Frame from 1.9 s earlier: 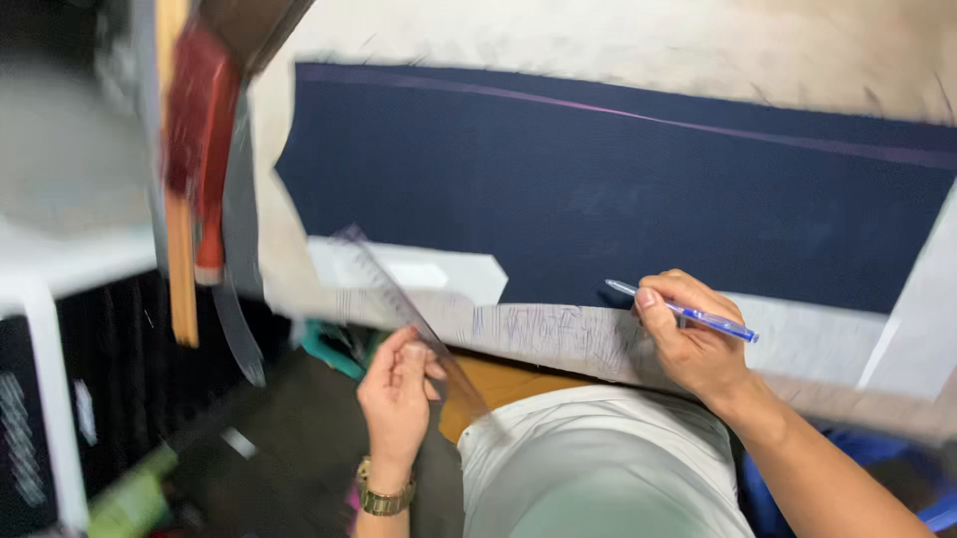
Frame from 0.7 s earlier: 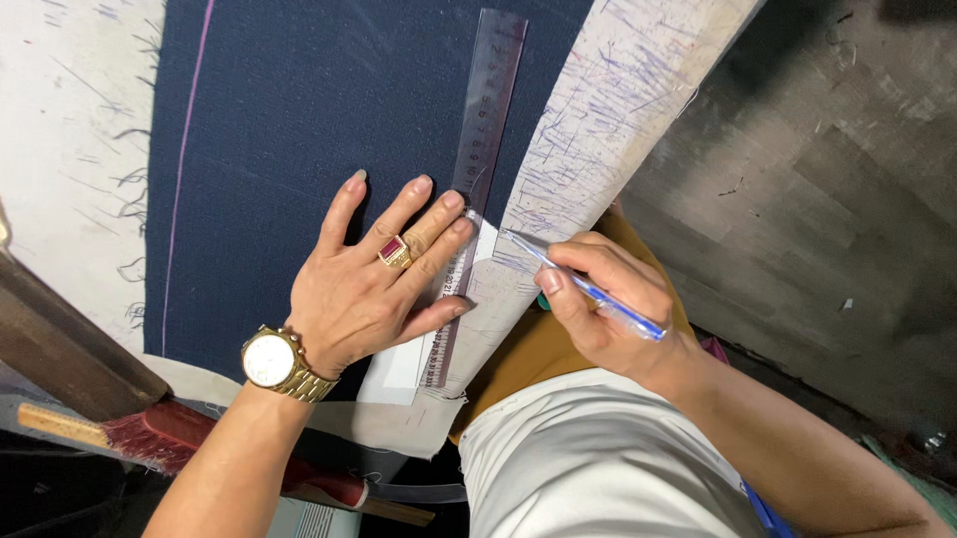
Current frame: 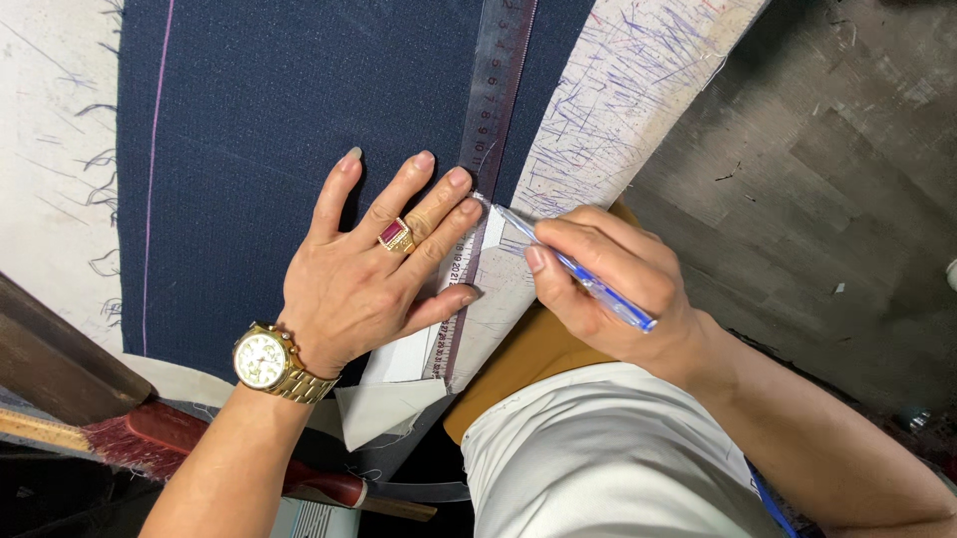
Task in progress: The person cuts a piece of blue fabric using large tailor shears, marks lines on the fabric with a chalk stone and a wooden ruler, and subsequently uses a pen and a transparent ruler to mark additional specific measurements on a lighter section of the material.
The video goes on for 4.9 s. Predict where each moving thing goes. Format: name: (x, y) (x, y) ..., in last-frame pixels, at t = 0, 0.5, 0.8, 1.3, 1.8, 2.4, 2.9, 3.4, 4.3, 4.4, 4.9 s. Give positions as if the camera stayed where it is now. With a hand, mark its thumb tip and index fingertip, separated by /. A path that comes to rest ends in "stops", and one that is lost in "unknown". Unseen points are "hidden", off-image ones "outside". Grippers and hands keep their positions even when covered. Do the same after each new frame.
transparent ruler: (480, 172) (475, 172) (476, 174) (472, 184) (461, 146) (337, 318) (396, 247) (444, 343) (609, 50) stops
blue ballpoint pen: (574, 267) (530, 290) (513, 344) (609, 326) (918, 214) outside hidden hidden hidden hidden hidden
left hand: (479, 290)/(480, 204) (477, 293)/(477, 203) (474, 293)/(478, 204) (470, 289)/(476, 204) (454, 256)/(433, 270) (399, 360)/(398, 353) (431, 291)/(417, 276) (485, 369)/(463, 356) (662, 73)/(603, 88) stops
right hand: (533, 250)/(533, 231) (499, 260)/(504, 236) (486, 303)/(488, 288) (549, 292)/(540, 283) (799, 164)/(741, 183) outside outside unknown

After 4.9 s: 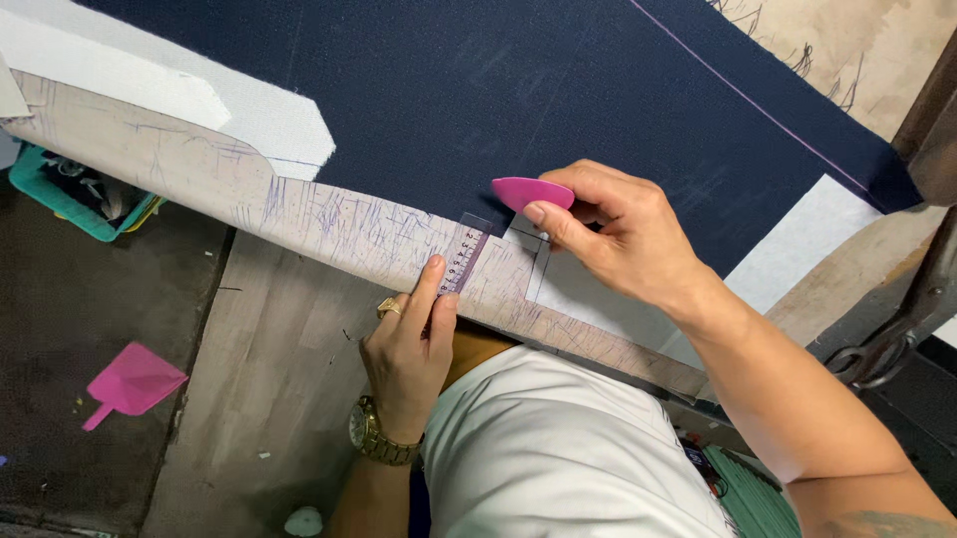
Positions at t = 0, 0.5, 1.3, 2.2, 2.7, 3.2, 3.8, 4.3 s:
transparent ruler: (461, 260) (460, 259) (459, 261) (429, 247) (430, 246) (430, 247) (428, 250) (392, 240)
pink tailor's chalk: (532, 194) (539, 189) (495, 212) (538, 178) (512, 176) (495, 178) (439, 191) (508, 181)
left hand: (448, 294)/(439, 259) (450, 292)/(440, 257) (450, 292)/(441, 259) (419, 285)/(405, 252) (418, 284)/(406, 252) (418, 285)/(406, 252) (418, 284)/(405, 251) (388, 279)/(369, 247)
right hand: (533, 208)/(527, 191) (536, 204)/(533, 191) (493, 225)/(490, 218) (544, 189)/(542, 182) (521, 188)/(517, 180) (505, 195)/(501, 186) (455, 207)/(449, 201) (531, 198)/(527, 196)

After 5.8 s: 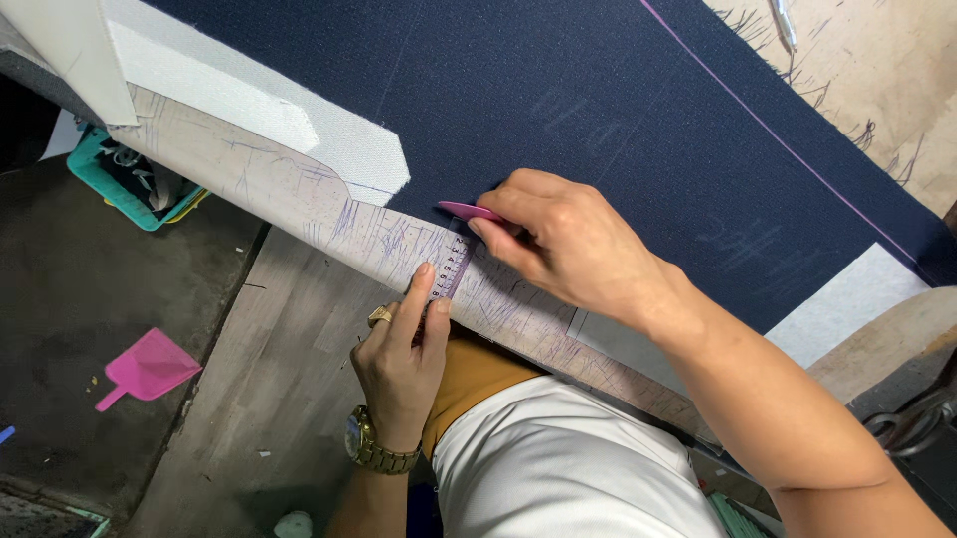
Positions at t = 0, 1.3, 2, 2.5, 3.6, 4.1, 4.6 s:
transparent ruler: (449, 266) (422, 252) (413, 253) (392, 244) (388, 246) (364, 245) (300, 181)
pink tailor's chalk: (473, 212) (475, 197) (473, 205) (463, 184) (388, 186) (605, 192) hidden
left hand: (441, 298)/(430, 265) (411, 288)/(396, 256) (403, 288)/(387, 259) (383, 280)/(365, 254) (381, 284)/(362, 255) (362, 303)/(343, 264) (280, 204)/(294, 171)
right hand: (478, 226)/(473, 219) (476, 208)/(471, 201) (474, 222)/(485, 221) (467, 196)/(464, 189) (392, 202)/(386, 184) (601, 203)/(595, 203) unknown

